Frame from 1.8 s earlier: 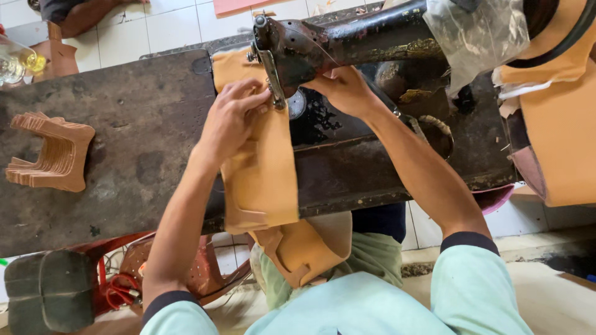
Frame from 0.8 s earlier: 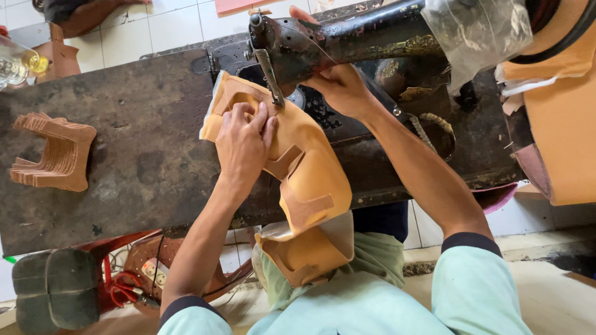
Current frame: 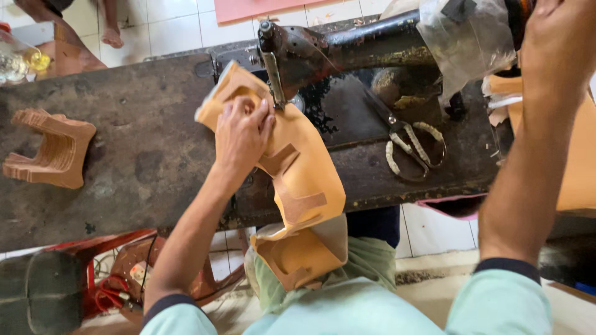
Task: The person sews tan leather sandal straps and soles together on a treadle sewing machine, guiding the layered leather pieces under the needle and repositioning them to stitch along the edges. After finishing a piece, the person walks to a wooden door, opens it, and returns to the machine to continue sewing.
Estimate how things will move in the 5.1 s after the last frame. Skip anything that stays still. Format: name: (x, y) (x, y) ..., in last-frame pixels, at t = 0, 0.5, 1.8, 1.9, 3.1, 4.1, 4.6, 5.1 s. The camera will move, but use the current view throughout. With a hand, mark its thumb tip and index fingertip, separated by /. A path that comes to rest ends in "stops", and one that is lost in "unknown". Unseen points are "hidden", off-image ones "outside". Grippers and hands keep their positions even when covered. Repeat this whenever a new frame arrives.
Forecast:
long tan leather strip: (303, 169) (291, 163) (282, 171) (282, 179) (283, 184) (281, 185) (281, 186) (291, 195)
brown U-shaped leather piece: hidden hidden (226, 125) (264, 133) (291, 142) (291, 143) (292, 143) (294, 138)
black sewing machine handwheel: (531, 19) (529, 34) stops
left hand: (272, 119)/(267, 103) (272, 102)/(270, 84) (227, 142)/(225, 137) (271, 147)/(268, 137) (271, 131)/(276, 112) (268, 142)/(277, 119) (268, 143)/(277, 119) (300, 130)/(292, 112)
right hand: (542, 12)/(543, 14) (432, 66)/(439, 66) (305, 180)/(299, 123) (304, 182)/(298, 123) (299, 187)/(298, 123) (299, 189)/(298, 124) (299, 189)/(297, 124) (302, 184)/(304, 129)

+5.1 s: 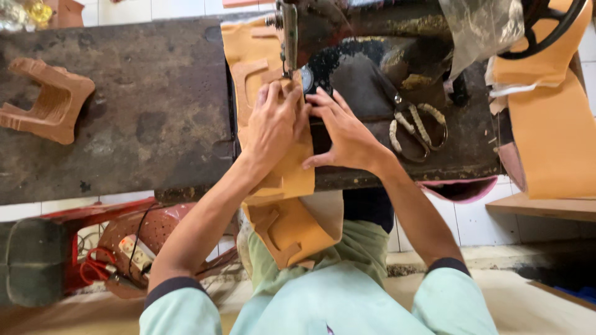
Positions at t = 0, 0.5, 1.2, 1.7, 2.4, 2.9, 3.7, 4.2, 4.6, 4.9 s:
long tan leather strip: (291, 172) (267, 167) (258, 166) (233, 158) (230, 165) (236, 169) (282, 160) (284, 164) stops
brown U-shaped leather piece: (298, 116) (284, 116) (279, 114) (260, 115) (259, 121) (266, 113) (286, 114) (282, 117) (284, 115) (286, 112)
black sewing machine handwheel: (542, 14) (546, 8) (550, 2) (545, 16) stops
left hand: (304, 108)/(298, 89) (294, 113)/(292, 92) (291, 117)/(291, 94) (268, 109)/(281, 91) (266, 113)/(274, 97) (279, 114)/(278, 95) (301, 121)/(286, 89) (297, 141)/(296, 101) (296, 132)/(293, 101) (295, 132)/(291, 104)

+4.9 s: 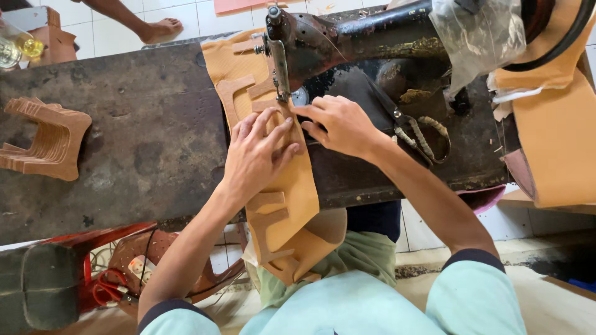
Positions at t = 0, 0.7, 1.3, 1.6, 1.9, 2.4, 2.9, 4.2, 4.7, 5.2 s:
long tan leather strip: (289, 181) (286, 177) (281, 179) (281, 178) (282, 176) (277, 172) (270, 164) (269, 158) (302, 160) (304, 158)
brown U-shaped leather piece: (284, 128) (285, 127) (285, 124) (285, 123) (285, 123) (283, 121) (281, 114) (259, 107) (256, 93) (259, 92)
left hand: (294, 147)/(288, 120) (290, 142)/(285, 118) (287, 140)/(270, 131) (286, 138)/(270, 131) (285, 139)/(271, 132) (283, 138)/(268, 130) (280, 122)/(263, 112) (271, 109)/(270, 92) (278, 117)/(267, 101) (279, 116)/(268, 101)
right hand: (308, 126)/(296, 109) (308, 126)/(295, 110) (298, 162)/(296, 107) (297, 162)/(296, 107) (300, 147)/(294, 103) (303, 131)/(293, 108) (302, 125)/(293, 107) (310, 80)/(301, 79) (311, 82)/(310, 92) (305, 82)/(302, 84)

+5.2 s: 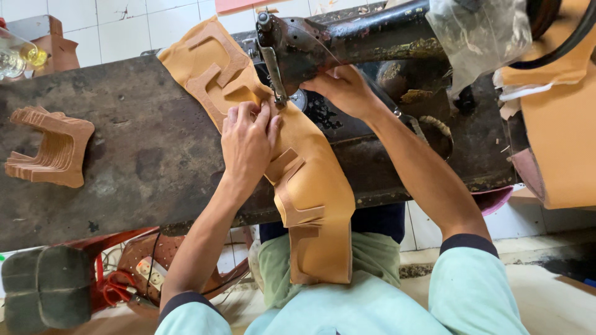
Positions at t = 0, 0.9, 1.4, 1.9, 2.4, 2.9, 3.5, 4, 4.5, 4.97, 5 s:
long tan leather strip: (305, 160) (288, 156) (289, 158) (305, 152) (306, 154) (305, 154) (296, 159) (299, 149) stops
brown U-shaped leather piece: (258, 95) (245, 94) (239, 95) (251, 94) (256, 96) (255, 99) (262, 106) (263, 108) (268, 112) (264, 112) (263, 112)
black sewing machine handwheel: (554, 20) (554, 20) (554, 20) (554, 20) (554, 20) (554, 20) outside (541, 12) stops
left hand: (280, 119)/(268, 104) (257, 112)/(253, 100) (269, 115)/(255, 83) (279, 118)/(270, 94) (278, 117)/(271, 94) (276, 118)/(272, 94) (274, 102)/(272, 77) (241, 77)/(215, 60) (245, 60)/(216, 35) (244, 61)/(236, 42) (243, 62)/(235, 43)
right hand: (305, 83)/(302, 85) (277, 74)/(269, 68) (284, 76)/(282, 74) (310, 73)/(300, 64) (308, 80)/(299, 69) (336, 96)/(331, 85) outside (368, 70)/(365, 63) (327, 40)/(324, 33) (306, 80)/(317, 69) (306, 79)/(316, 69)

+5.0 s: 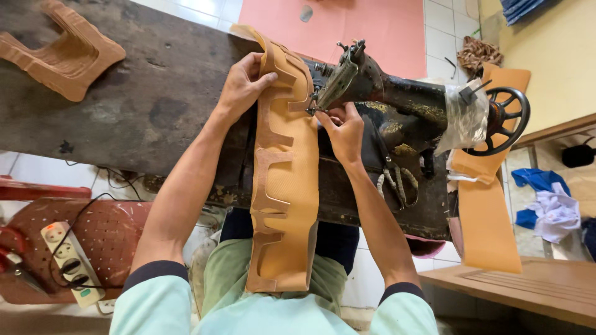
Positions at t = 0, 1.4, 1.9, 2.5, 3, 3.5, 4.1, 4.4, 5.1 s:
long tan leather strip: (289, 166) (281, 168) (280, 181) (274, 177) (274, 178) (274, 182) stops
brown U-shaped leather piece: (272, 121) (263, 117) (264, 102) stops
brown U-shaped leather piece: hidden (71, 36) (290, 150) (293, 151) (294, 150) (295, 153) stops
left hand: (277, 74)/(276, 58) (98, 58)/(77, 56) (294, 150)/(292, 137) (283, 129)/(291, 121) (272, 125)/(286, 113) (276, 133)/(287, 125) (286, 140)/(292, 131) stops
right hand: (319, 111)/(328, 108) (299, 189)/(311, 142) (290, 195)/(304, 148) (288, 196)/(304, 145) (289, 197)/(304, 147) stops

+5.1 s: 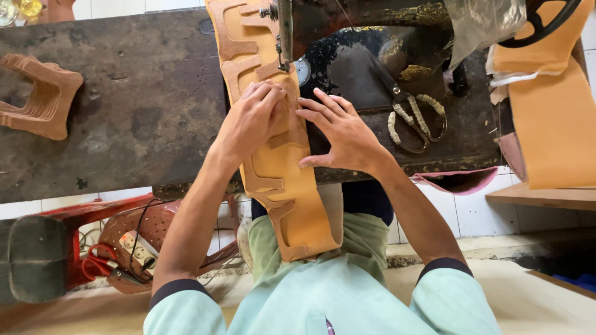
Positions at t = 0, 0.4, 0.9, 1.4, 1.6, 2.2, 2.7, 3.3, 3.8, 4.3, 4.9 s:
long tan leather strip: (279, 156) (282, 157) (275, 155) (239, 151) (229, 144) (227, 141) (221, 144) (278, 149) (285, 145) (282, 151) (283, 152)
brown U-shaped leather piece: (237, 70) (238, 64) (242, 56) (250, 46) (254, 42) (257, 44) (252, 43) (235, 60) stops
brown U-shaped leather piece: (292, 119) (292, 110) (286, 110) (266, 112) (256, 113) (257, 113) (256, 113) (283, 110) (289, 108) (290, 108) (290, 113)
black sewing machine handwheel: (538, 9) (538, 9) outside outside stops
left hand: (281, 105)/(282, 94) (302, 105)/(289, 83) (298, 106)/(290, 84) (275, 105)/(278, 88) (267, 98)/(279, 84) (266, 102)/(275, 88) (266, 105)/(273, 87) (291, 110)/(283, 84) (296, 107)/(285, 81) (298, 138)/(295, 97) (294, 131)/(294, 101)
right hand: (300, 165)/(300, 110) (351, 118)/(356, 87) outside (347, 62)/(352, 57) (310, 15)/outside (320, 53)/(317, 48) (313, 52)/(307, 48) (310, 57)/(308, 53) (298, 182)/(311, 158) (301, 177)/(309, 172) (303, 180)/(311, 174)

